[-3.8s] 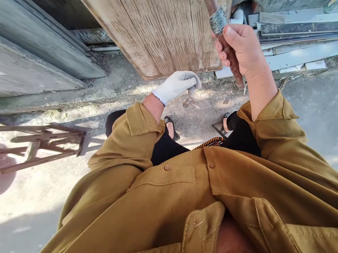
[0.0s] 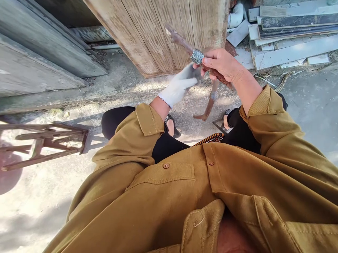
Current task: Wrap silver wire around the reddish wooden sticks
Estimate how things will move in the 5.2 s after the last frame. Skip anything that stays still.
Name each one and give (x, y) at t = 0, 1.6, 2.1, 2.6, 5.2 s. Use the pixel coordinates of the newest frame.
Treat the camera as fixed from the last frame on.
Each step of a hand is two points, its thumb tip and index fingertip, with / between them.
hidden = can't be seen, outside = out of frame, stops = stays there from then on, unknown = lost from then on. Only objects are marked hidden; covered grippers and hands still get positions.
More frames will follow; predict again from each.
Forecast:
short reddish stick with wire coil: (199, 58) (202, 67) (209, 56) (196, 67) (204, 56)
crooked reddish stick with wire coil: hidden (197, 86) (190, 65) (212, 99) (183, 64)
right hand: (197, 58)/(197, 65) (201, 70)/(204, 77) (203, 54)/(207, 63) (190, 67)/(196, 73) (200, 55)/(201, 64)

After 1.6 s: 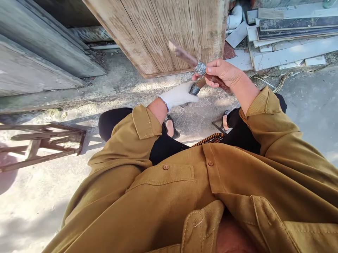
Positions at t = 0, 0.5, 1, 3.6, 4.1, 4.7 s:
short reddish stick with wire coil: (201, 68) (209, 57) (196, 68) (204, 57) (194, 72) (193, 55)
crooked reddish stick with wire coil: (197, 86) (190, 65) (211, 99) (183, 65) (215, 97) (202, 86)
left hand: (199, 104)/(201, 90) (190, 76)/(191, 84) (190, 77)/(191, 63) (183, 71)/(187, 82) (197, 85)/(199, 76) (202, 86)/(203, 83)
right hand: (200, 71)/(204, 78) (202, 56)/(207, 64) (190, 68)/(196, 74) (199, 56)/(200, 65) (186, 73)/(196, 78) (194, 56)/(191, 64)

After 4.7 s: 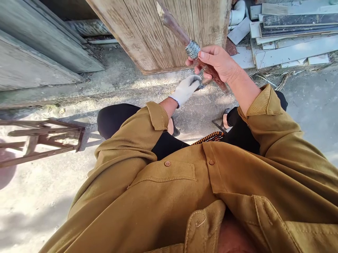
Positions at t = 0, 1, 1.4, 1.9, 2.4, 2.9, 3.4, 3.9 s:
short reddish stick with wire coil: (194, 51) (214, 39) (212, 51) (217, 46) (203, 61) (204, 70) (208, 59) (228, 40)
crooked reddish stick with wire coil: (203, 83) (203, 97) (200, 82) (203, 74) hidden hidden (170, 80) (152, 70)
left hand: (203, 83)/(203, 80) (199, 99)/(203, 94) (195, 94)/(192, 86) (183, 90)/(176, 75) (177, 91)/(180, 87) (160, 73)/(166, 78) (148, 63)/(162, 80) (139, 63)/(149, 74)
right hand: (195, 52)/(191, 60) (213, 40)/(209, 47) (211, 48)/(206, 55) (216, 44)/(212, 49) (202, 59)/(201, 63) (199, 72)/(204, 76) (209, 61)/(210, 73) (227, 40)/(223, 43)

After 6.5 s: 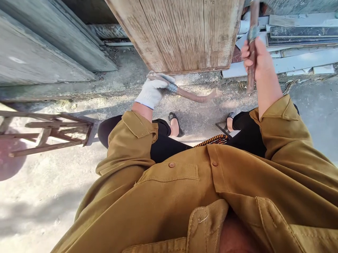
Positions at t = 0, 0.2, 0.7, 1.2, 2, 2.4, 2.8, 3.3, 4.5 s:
short reddish stick with wire coil: (253, 39) (265, 28) (220, 53) (220, 33) (217, 100) (235, 39) (223, 102) (242, 39) (250, 22)
crooked reddish stick with wire coil: (181, 92) (182, 83) (197, 108) stops
left hand: (166, 81)/(169, 81) (169, 74)/(168, 77) (187, 87)/(187, 90) (206, 67)/(210, 73) (201, 94)/(198, 95) (207, 84)/(202, 88) (203, 86)/(200, 88) (206, 78)/(206, 85) (203, 82)/(206, 82)
right hand: (242, 40)/(243, 47) (260, 23)/(256, 33) (224, 50)/(214, 65) (218, 30)/(214, 45) (223, 100)/(230, 101) (235, 43)/(233, 57) (218, 88)/(229, 85) (246, 48)/(241, 56) (248, 27)/(250, 40)

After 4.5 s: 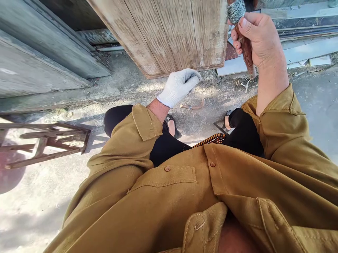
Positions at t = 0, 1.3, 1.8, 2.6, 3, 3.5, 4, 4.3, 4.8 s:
short reddish stick with wire coil: (237, 13) (234, 16) (236, 14) (224, 49) (215, 107) (206, 58) (213, 98) (214, 96) (213, 102)
left hand: (195, 81)/(198, 81) (200, 74)/(198, 79) (195, 75)/(196, 76) (189, 84)/(193, 85) (190, 85)/(195, 86) (196, 86)/(200, 88) (205, 100)/(206, 103) (203, 99)/(209, 98) (203, 99)/(206, 95)
right hand: (234, 18)/(239, 33) (227, 23)/(236, 38) (229, 22)/(233, 39) (223, 54)/(226, 59) (220, 107)/(222, 108) (199, 66)/(208, 74) (217, 102)/(221, 101) (217, 101)/(225, 98) (215, 107)/(219, 101)

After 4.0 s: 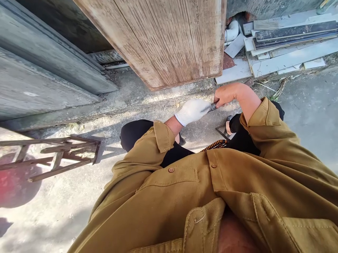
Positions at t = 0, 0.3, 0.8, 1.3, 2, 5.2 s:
short reddish stick with wire coil: (213, 106) (214, 104) (214, 111) (211, 86) (214, 114) hidden
right hand: (217, 110)/(222, 109) (218, 109)/(224, 106) (215, 115)/(220, 109) (213, 90)/(212, 91) (221, 112)/(220, 113) unknown

